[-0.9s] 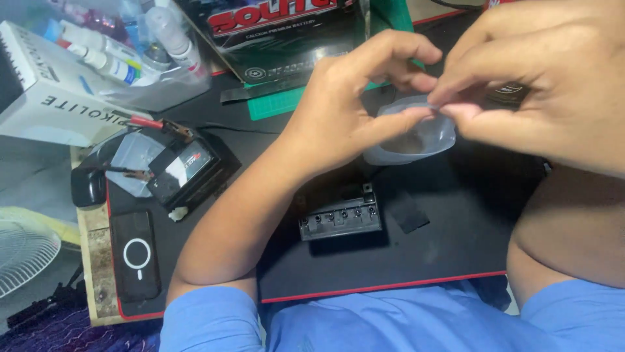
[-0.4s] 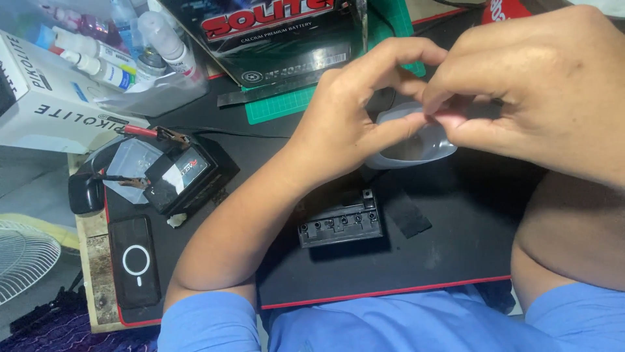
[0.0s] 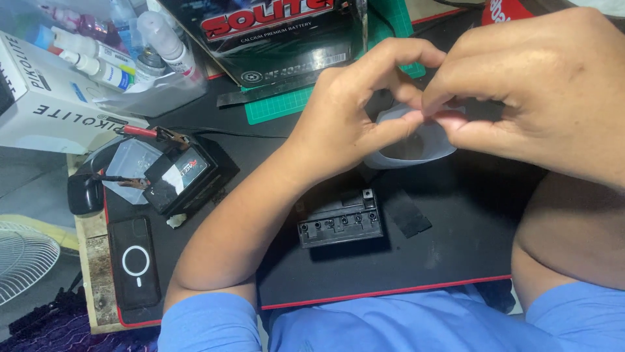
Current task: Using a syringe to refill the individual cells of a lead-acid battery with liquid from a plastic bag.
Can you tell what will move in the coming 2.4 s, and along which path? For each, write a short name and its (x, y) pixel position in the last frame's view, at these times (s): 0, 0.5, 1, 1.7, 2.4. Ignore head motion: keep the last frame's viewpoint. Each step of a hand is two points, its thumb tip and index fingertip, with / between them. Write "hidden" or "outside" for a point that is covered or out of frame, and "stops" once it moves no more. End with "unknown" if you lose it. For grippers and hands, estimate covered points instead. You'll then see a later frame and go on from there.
thin clear plastic syringe: hidden hidden (445, 105) (460, 99) (457, 100)
left hand: (420, 119)/(436, 66) (430, 119)/(433, 81) (431, 120)/(421, 93) (432, 123)/(417, 106) (433, 123)/(417, 107)
right hand: (443, 106)/(433, 114) (437, 111)/(429, 110) (454, 107)/(450, 92) (484, 106)/(479, 70) (479, 111)/(475, 73)

